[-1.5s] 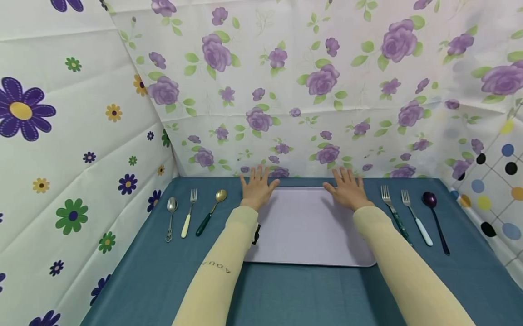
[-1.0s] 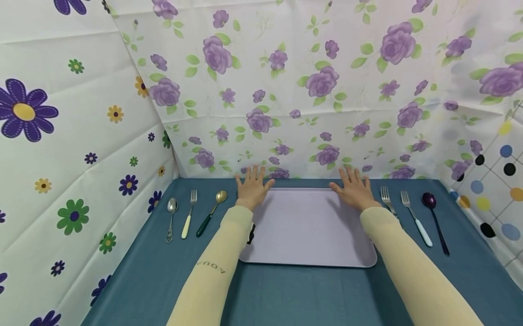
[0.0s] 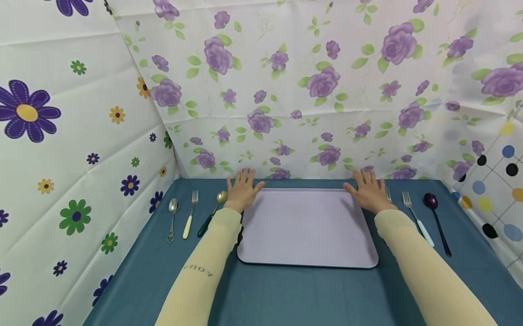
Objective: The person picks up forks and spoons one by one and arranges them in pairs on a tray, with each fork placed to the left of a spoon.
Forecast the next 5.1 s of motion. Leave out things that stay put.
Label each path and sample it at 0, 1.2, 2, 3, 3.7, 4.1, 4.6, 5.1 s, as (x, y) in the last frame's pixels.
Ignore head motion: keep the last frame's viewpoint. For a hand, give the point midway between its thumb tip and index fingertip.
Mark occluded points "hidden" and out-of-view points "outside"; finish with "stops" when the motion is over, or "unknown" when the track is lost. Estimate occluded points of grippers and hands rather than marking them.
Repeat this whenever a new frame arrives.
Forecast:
left hand: (256, 175) (252, 178) (249, 181) (245, 189) (245, 193) (245, 196) (245, 200) (244, 201)
right hand: (343, 177) (360, 177) (368, 180) (377, 185) (383, 194) (385, 199) (384, 203) (386, 205)

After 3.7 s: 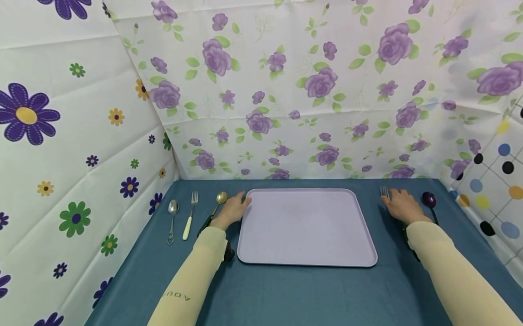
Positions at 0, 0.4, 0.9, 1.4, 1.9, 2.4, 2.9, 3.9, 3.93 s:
left hand: (245, 194) (245, 197) (244, 201) (244, 202) stops
right hand: (382, 194) (383, 198) (383, 202) stops

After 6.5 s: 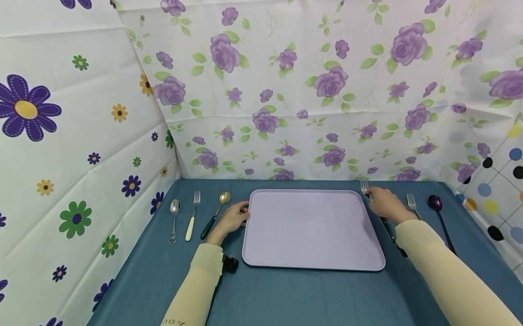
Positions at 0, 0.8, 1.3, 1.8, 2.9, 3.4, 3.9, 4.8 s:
green-handled fork: (378, 211) (363, 210) (352, 212) (342, 214) (325, 216) (313, 219) (304, 219) (288, 222)
right hand: (363, 196) (347, 195) (337, 198) (328, 200) (311, 204) (300, 206) (291, 208) (279, 209)

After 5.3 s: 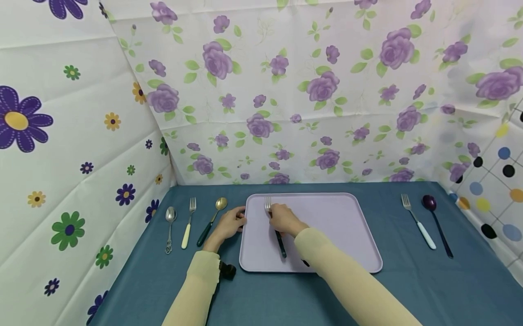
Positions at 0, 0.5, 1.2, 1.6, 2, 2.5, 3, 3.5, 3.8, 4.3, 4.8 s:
green-handled fork: (275, 227) (269, 228) (261, 230) stops
right hand: (269, 219) (263, 221) (258, 221) (257, 221) (258, 220) (266, 210) (279, 202) (293, 197) (300, 195) (311, 193) (325, 192)

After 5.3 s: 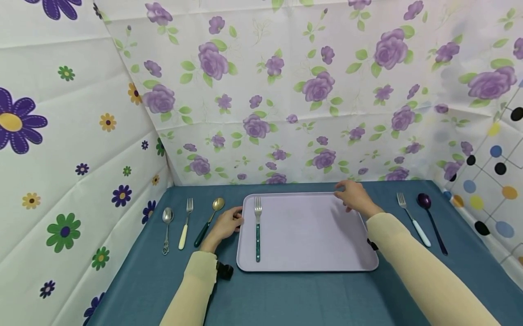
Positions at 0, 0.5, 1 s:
right hand: (330, 189) (335, 189) (344, 188)

